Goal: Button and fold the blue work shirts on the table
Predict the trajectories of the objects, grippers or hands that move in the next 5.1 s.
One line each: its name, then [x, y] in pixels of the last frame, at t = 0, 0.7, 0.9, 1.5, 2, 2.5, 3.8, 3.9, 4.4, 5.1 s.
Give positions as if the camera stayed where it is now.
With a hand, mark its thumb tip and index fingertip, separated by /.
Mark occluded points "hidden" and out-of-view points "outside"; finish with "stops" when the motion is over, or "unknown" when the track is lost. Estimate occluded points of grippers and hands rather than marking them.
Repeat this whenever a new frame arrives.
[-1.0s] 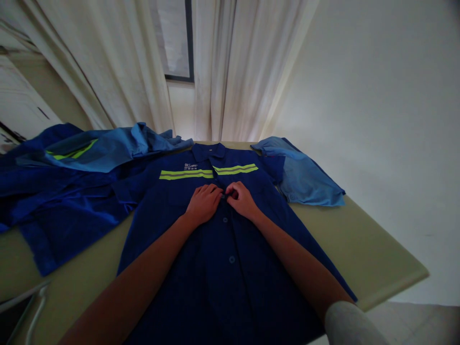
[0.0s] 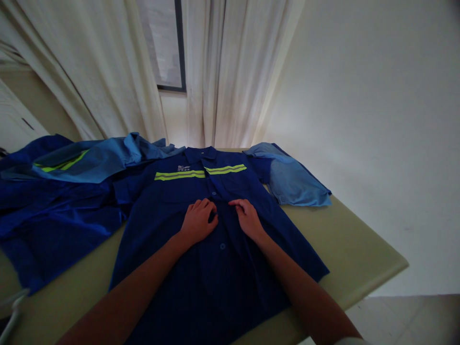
right hand: [236, 206]/[229, 204] [228, 211]/[227, 213] [225, 214]/[222, 214] [225, 210]/[222, 210] [223, 213]/[218, 211] [223, 214]/[220, 213] [224, 212]/[222, 211] [224, 212]/[223, 211] [225, 214]/[221, 211] [223, 216]/[220, 216]

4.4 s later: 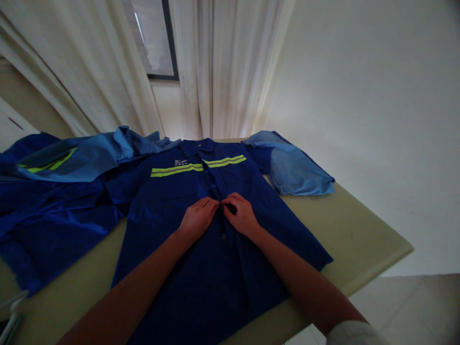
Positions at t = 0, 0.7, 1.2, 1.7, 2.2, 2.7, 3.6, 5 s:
dark blue work shirt with reflective stripes: [220, 211] [219, 211] [220, 213] [220, 218] [221, 222] [225, 221] [225, 209] [225, 214]
left hand: [216, 206]/[219, 207] [216, 207]/[216, 201] [217, 208]/[217, 212] [218, 209]/[220, 207] [215, 216]/[216, 214] [226, 238]/[223, 235] [226, 225]/[224, 222] [230, 234]/[231, 240]
right hand: [224, 207]/[220, 205] [222, 209]/[219, 209] [222, 206]/[222, 206] [225, 216]/[221, 208] [227, 244]/[230, 225] [247, 220]/[237, 227] [231, 235]/[235, 222] [238, 231]/[237, 239]

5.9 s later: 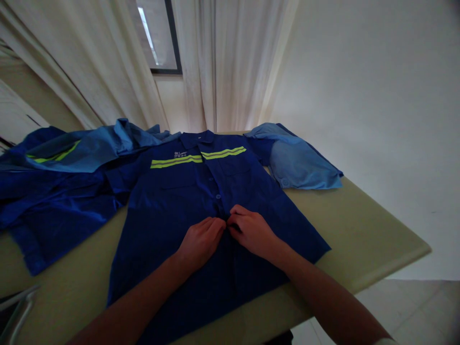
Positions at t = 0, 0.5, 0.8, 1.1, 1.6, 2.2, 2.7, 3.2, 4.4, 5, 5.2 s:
dark blue work shirt with reflective stripes: [220, 206] [220, 206] [219, 207] [219, 207] [219, 207] [219, 208] [218, 213] [217, 215] [211, 227] stops
left hand: [222, 227]/[224, 232] [222, 228]/[225, 225] [221, 229]/[226, 227] [221, 229]/[225, 228] [221, 228]/[219, 230] [223, 224]/[223, 225] [221, 263]/[226, 235] [225, 223]/[222, 222] [114, 202]/[107, 192] [97, 185]/[93, 180] [99, 187]/[96, 173]
right hand: [231, 227]/[227, 228] [231, 229]/[230, 230] [230, 230]/[229, 229] [229, 230]/[228, 229] [226, 224]/[226, 225] [235, 217]/[232, 209] [246, 270]/[239, 267] [249, 299]/[234, 285] [184, 218]/[184, 197] [153, 206]/[159, 187] [153, 206]/[159, 188]

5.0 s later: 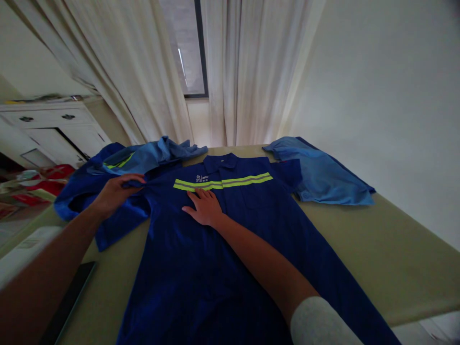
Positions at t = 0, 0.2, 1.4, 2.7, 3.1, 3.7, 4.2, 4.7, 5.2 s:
dark blue work shirt with reflective stripes: [230, 232] [229, 231] [229, 232] [228, 231] [228, 231] [230, 226] stops
right hand: [182, 208]/[188, 192] [183, 208]/[188, 193] [183, 208]/[186, 195] [194, 196]/[194, 191] [187, 201]/[190, 190] [201, 186]/[204, 178] [231, 160]/[237, 153] [243, 171]/[236, 165] [241, 182]/[231, 179]

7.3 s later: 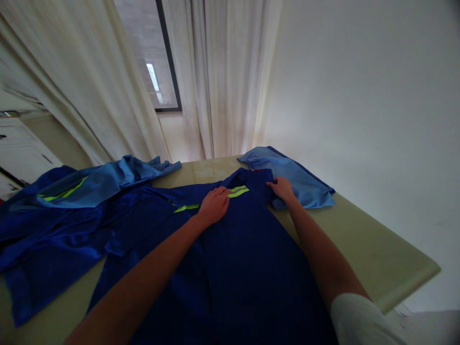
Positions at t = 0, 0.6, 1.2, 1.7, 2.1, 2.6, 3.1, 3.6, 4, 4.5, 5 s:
dark blue work shirt with reflective stripes: [203, 250] [204, 247] [204, 245] [205, 242] [207, 237] [205, 246] [205, 249] [206, 250] [206, 254] stops
left hand: [229, 198]/[232, 193] [248, 189]/[244, 176] [248, 187]/[239, 175] [245, 176]/[245, 172] unknown
right hand: [266, 183]/[271, 185] [269, 179]/[271, 180] [263, 172]/[262, 173] [268, 176]/[268, 176] [254, 190]/[242, 184] [240, 212]/[230, 207] [236, 216]/[236, 220] [223, 213]/[223, 197] [220, 216]/[219, 197] [221, 214]/[219, 198] [223, 213]/[220, 198]

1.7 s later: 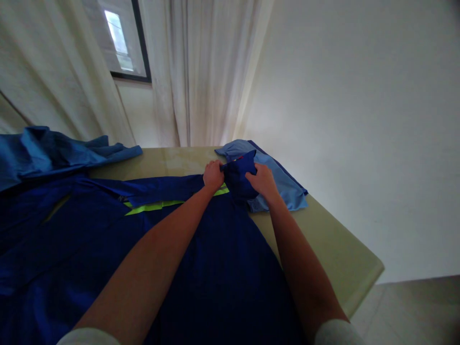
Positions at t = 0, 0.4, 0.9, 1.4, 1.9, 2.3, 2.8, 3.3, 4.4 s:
dark blue work shirt with reflective stripes: [164, 251] [164, 250] [162, 259] [162, 262] [163, 264] [163, 269] [158, 274] stops
right hand: [248, 173]/[247, 173] [230, 189]/[217, 181] [212, 214]/[200, 208] [206, 220]/[205, 224] [190, 216]/[193, 195] [186, 221]/[187, 195] [187, 218]/[188, 196] stops

